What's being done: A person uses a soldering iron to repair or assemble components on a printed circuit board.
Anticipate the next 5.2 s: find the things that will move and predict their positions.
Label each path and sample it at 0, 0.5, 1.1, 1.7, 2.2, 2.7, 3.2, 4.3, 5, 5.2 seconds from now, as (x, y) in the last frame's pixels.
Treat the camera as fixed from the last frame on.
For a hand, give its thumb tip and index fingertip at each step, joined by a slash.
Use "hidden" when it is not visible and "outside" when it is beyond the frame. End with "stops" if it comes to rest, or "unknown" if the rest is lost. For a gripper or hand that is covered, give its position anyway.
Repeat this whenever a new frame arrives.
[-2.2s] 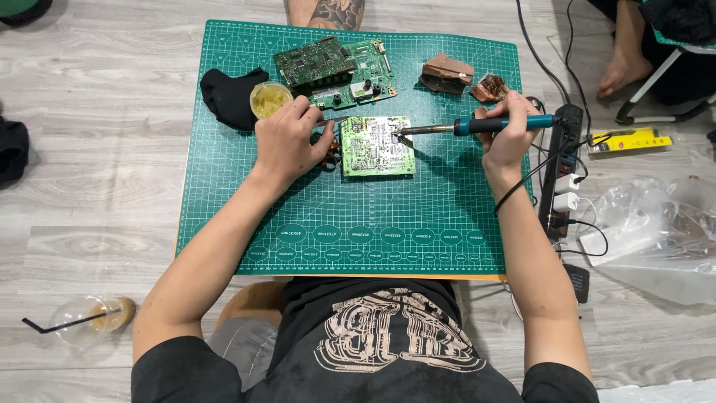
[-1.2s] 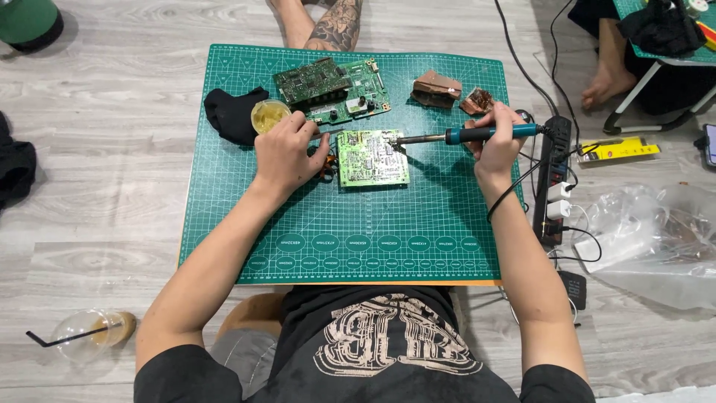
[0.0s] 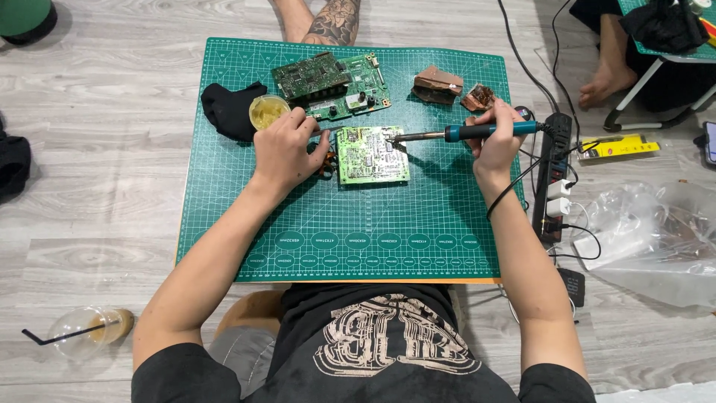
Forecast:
thin metal tweezers: (320, 132) (321, 133) (330, 136) (332, 133) (333, 132) (335, 132) (334, 132) (326, 121) (319, 128) (319, 127)
left hand: (327, 129)/(312, 134) (328, 130)/(312, 135) (335, 136)/(323, 137) (332, 129)/(326, 134) (332, 128)/(325, 134) (333, 128)/(328, 135) (335, 128)/(329, 132) (324, 118)/(325, 116) (312, 126)/(312, 124) (311, 126)/(311, 124)

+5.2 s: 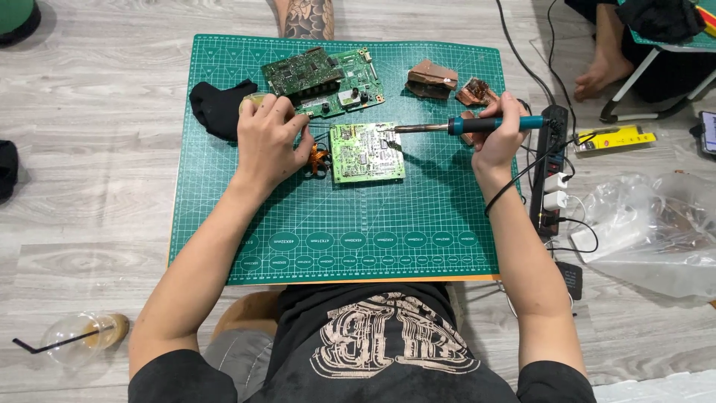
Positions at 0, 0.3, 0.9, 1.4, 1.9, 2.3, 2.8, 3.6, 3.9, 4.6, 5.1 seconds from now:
right hand: (508, 96)/(485, 117) (507, 96)/(484, 118) (508, 94)/(484, 115) (504, 89)/(478, 110) (497, 88)/(473, 109) (499, 87)/(472, 109) (507, 89)/(476, 110) (521, 92)/(487, 112) stops

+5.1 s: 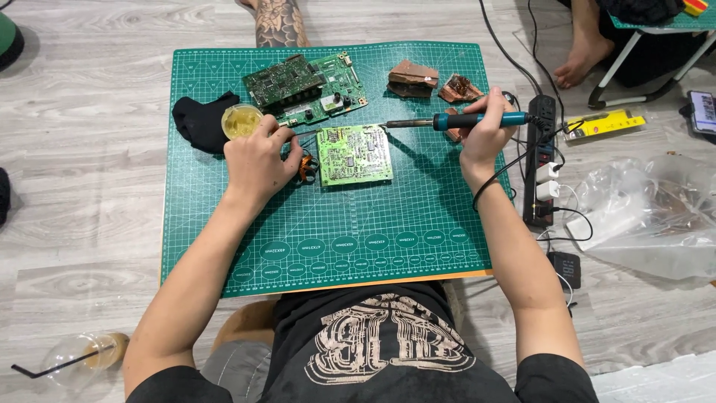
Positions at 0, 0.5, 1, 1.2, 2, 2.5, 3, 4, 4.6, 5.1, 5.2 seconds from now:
left hand: (292, 137)/(287, 137) (291, 137)/(282, 142) (290, 135)/(281, 136) (294, 137)/(282, 138) (284, 134)/(277, 131) (283, 133)/(277, 132) (284, 135)/(277, 136) (281, 136)/(272, 139) (285, 136)/(278, 138) stops

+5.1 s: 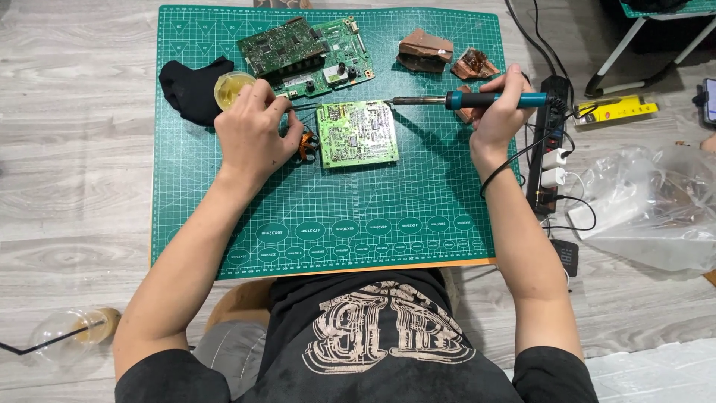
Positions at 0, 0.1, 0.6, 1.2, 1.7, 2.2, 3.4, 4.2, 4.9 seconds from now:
teal and black soldering iron: (465, 100) (465, 100) (468, 100) (459, 105) (450, 109) (454, 106) (452, 106) (453, 108) (467, 101)
thin metal tweezers: (296, 107) (297, 108) (297, 105) (316, 113) (324, 121) stops
left hand: (289, 109)/(283, 109) (289, 109)/(284, 110) (289, 106)/(283, 105) (306, 112)/(302, 111) (315, 121)/(310, 120) stops
right hand: (522, 71)/(490, 95) (522, 69)/(490, 95) (526, 71)/(496, 92) (507, 67)/(485, 99) (488, 67)/(466, 95) (491, 67)/(469, 93) (491, 68)/(468, 94) (492, 66)/(470, 95) (513, 64)/(493, 93)

